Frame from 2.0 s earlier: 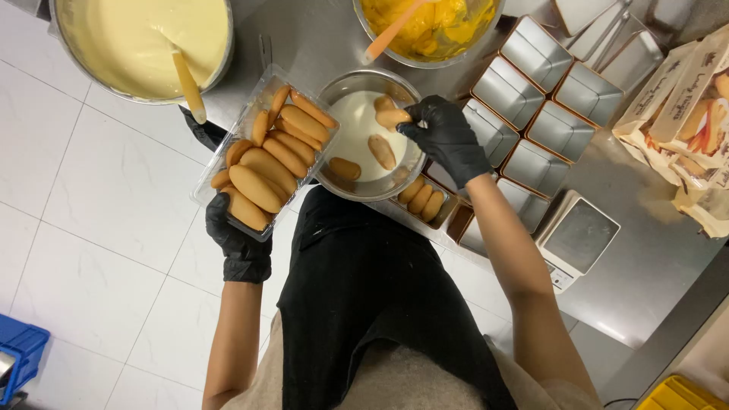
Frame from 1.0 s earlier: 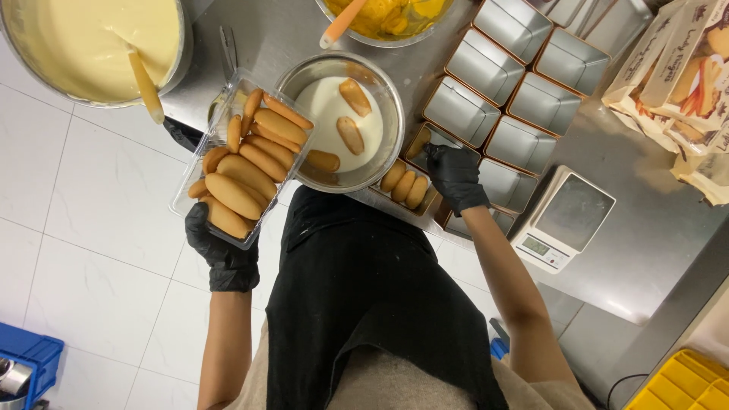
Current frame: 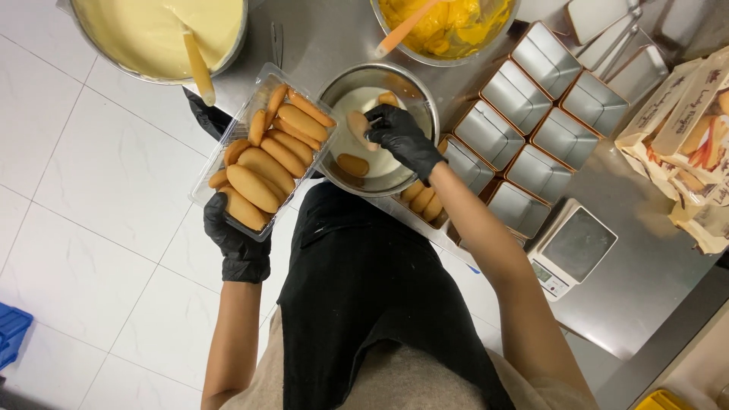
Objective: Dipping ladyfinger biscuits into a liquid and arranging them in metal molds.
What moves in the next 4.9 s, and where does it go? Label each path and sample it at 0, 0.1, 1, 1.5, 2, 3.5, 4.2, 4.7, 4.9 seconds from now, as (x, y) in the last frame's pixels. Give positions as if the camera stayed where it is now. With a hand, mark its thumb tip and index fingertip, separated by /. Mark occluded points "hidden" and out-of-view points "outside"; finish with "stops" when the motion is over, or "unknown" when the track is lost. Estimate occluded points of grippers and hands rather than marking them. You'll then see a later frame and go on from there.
ladyfinger biscuit: (388, 101) (388, 101) (368, 118) (373, 116) (399, 104) (453, 138) (449, 159) (441, 154) hidden
ladyfinger biscuit: (362, 129) (365, 125) (373, 148) stops
right hand: (369, 135)/(367, 125) (373, 127)/(368, 117) (378, 118)/(381, 104) (372, 128)/(379, 108) (395, 108)/(403, 85) (471, 141)/(485, 121) (456, 173)/(453, 169) (449, 177)/(456, 171) (420, 157)/(421, 143)

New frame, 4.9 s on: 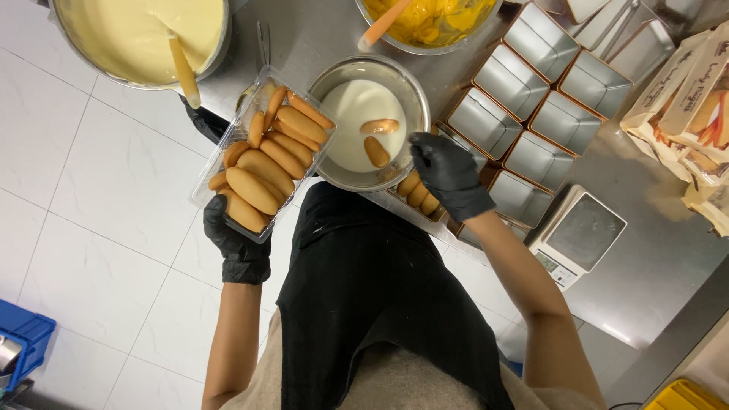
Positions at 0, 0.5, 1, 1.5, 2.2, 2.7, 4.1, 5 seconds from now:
ladyfinger biscuit: (380, 126) (376, 119) (398, 104) (402, 111) (456, 165) (447, 163) stops
ladyfinger biscuit: (376, 151) (376, 151) (376, 151) (376, 151) (376, 151) (376, 151) hidden (370, 118)
left hand: (219, 199)/(237, 171) (209, 208)/(226, 177) (209, 206)/(227, 173) (213, 202)/(229, 172) (218, 197)/(233, 166) (220, 197)/(236, 168) (207, 210)/(224, 177) (209, 210)/(223, 178)
right hand: (412, 153)/(413, 139) (371, 132)/(366, 112) (405, 112)/(399, 97) (408, 113)/(408, 100) (458, 166)/(457, 150) (458, 177)/(455, 172) (366, 133)/(364, 118) (383, 116)/(378, 102)

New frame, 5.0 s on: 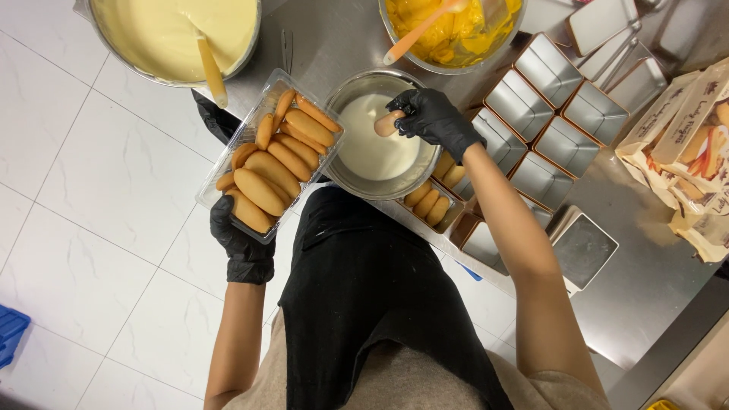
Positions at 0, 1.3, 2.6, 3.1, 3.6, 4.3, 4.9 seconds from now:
clear plastic tray of ladyfingers: (272, 157) (276, 158) (281, 154) (288, 155) stops
ladyfinger biscuit: (390, 123) (372, 135) (448, 129) (453, 185) hidden hidden hidden
left hand: (227, 200)/(240, 170) (230, 199)/(249, 174) (234, 193)/(250, 166) (240, 190)/(255, 163) stops
right hand: (397, 124)/(393, 110) (376, 137)/(372, 122) (464, 141)/(462, 114) (461, 187)/(463, 183) (459, 188)/(458, 190) (464, 196)/(467, 194) (461, 189)/(466, 170)

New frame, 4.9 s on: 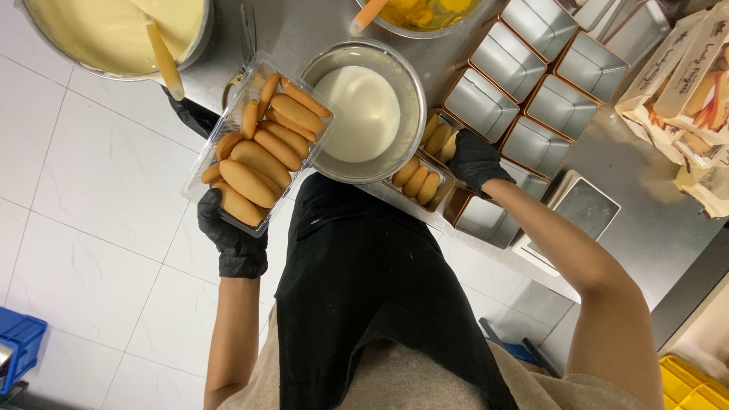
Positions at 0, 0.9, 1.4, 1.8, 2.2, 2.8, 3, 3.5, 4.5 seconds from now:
clear plastic tray of ladyfingers: (260, 145) (260, 147) (260, 145) (258, 145) (258, 145) (253, 146) (252, 147) (268, 157) (283, 141)
left hand: (214, 193)/(229, 163) (215, 195)/(228, 165) (215, 196)/(228, 164) (214, 194)/(229, 165) (213, 194)/(227, 164) (207, 197)/(220, 163) (208, 199)/(219, 166) (226, 198)/(223, 163) (240, 179)/(242, 147)
right hand: (455, 162)/(458, 141) (455, 158)/(458, 149) (460, 158)/(461, 161) (471, 167)/(471, 170) (464, 171)/(465, 170) (461, 174)/(465, 170) (459, 175)/(463, 171) (449, 157)/(449, 152) (320, 131)/(316, 67)

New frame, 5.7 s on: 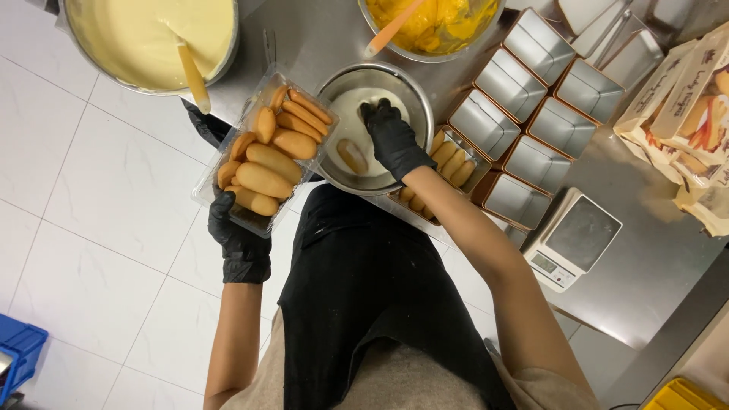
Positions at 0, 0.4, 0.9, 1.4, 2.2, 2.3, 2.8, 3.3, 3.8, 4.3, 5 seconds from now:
clear plastic tray of ladyfingers: (269, 151) (270, 147) (258, 153) (263, 152) (256, 153) stops
ladyfinger biscuit: (352, 156) (352, 156) (352, 112) (355, 119) (361, 133) (359, 125) (359, 113) (358, 98) (358, 98) (358, 98) hidden
ladyfinger biscuit: hidden hidden hidden (338, 138) (338, 138) (338, 138) (338, 138) (339, 135) (340, 133) (359, 118) (371, 110)
left hand: (229, 196)/(228, 163) (231, 191)/(229, 159) (222, 200)/(221, 164) (224, 199)/(223, 165) (218, 204)/(219, 168) stops
right hand: (378, 138)/(360, 110) (372, 135)/(362, 120) (363, 150)/(344, 114) (372, 136)/(360, 113) (376, 134)/(370, 123) (377, 132)/(372, 118) (356, 166)/(349, 150) (357, 144)/(354, 132) (352, 145)/(345, 135) (372, 124)/(364, 106) (376, 114)/(370, 95)

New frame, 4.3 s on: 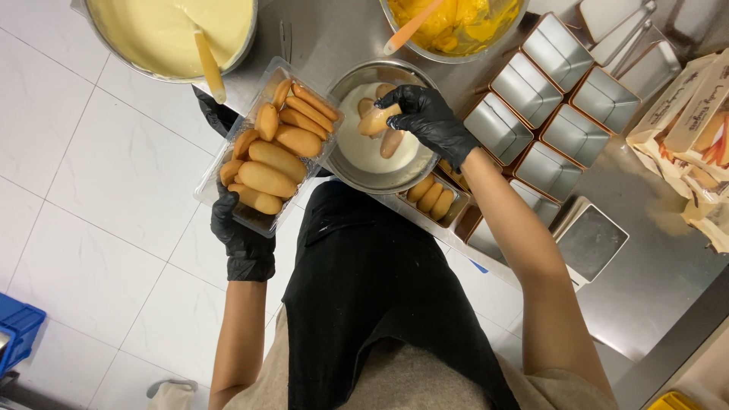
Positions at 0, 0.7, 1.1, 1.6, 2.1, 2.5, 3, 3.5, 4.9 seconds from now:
ladyfinger biscuit: (385, 91) hidden hidden hidden hidden hidden (401, 105) (413, 103) (457, 110)
ladyfinger biscuit: (366, 108) (366, 108) (366, 108) (364, 131) (366, 131) (357, 130) (348, 129) stops
ladyfinger biscuit: (378, 120) (390, 112) hidden hidden hidden hidden (369, 151) stops
right hand: (387, 125)/(380, 107) (392, 115)/(386, 95) (391, 103)/(382, 88) (371, 136)/(363, 112) (370, 129)/(360, 112) (374, 140)/(363, 118) (401, 107)/(398, 102) (414, 113)/(408, 100) (475, 134)/(470, 126)

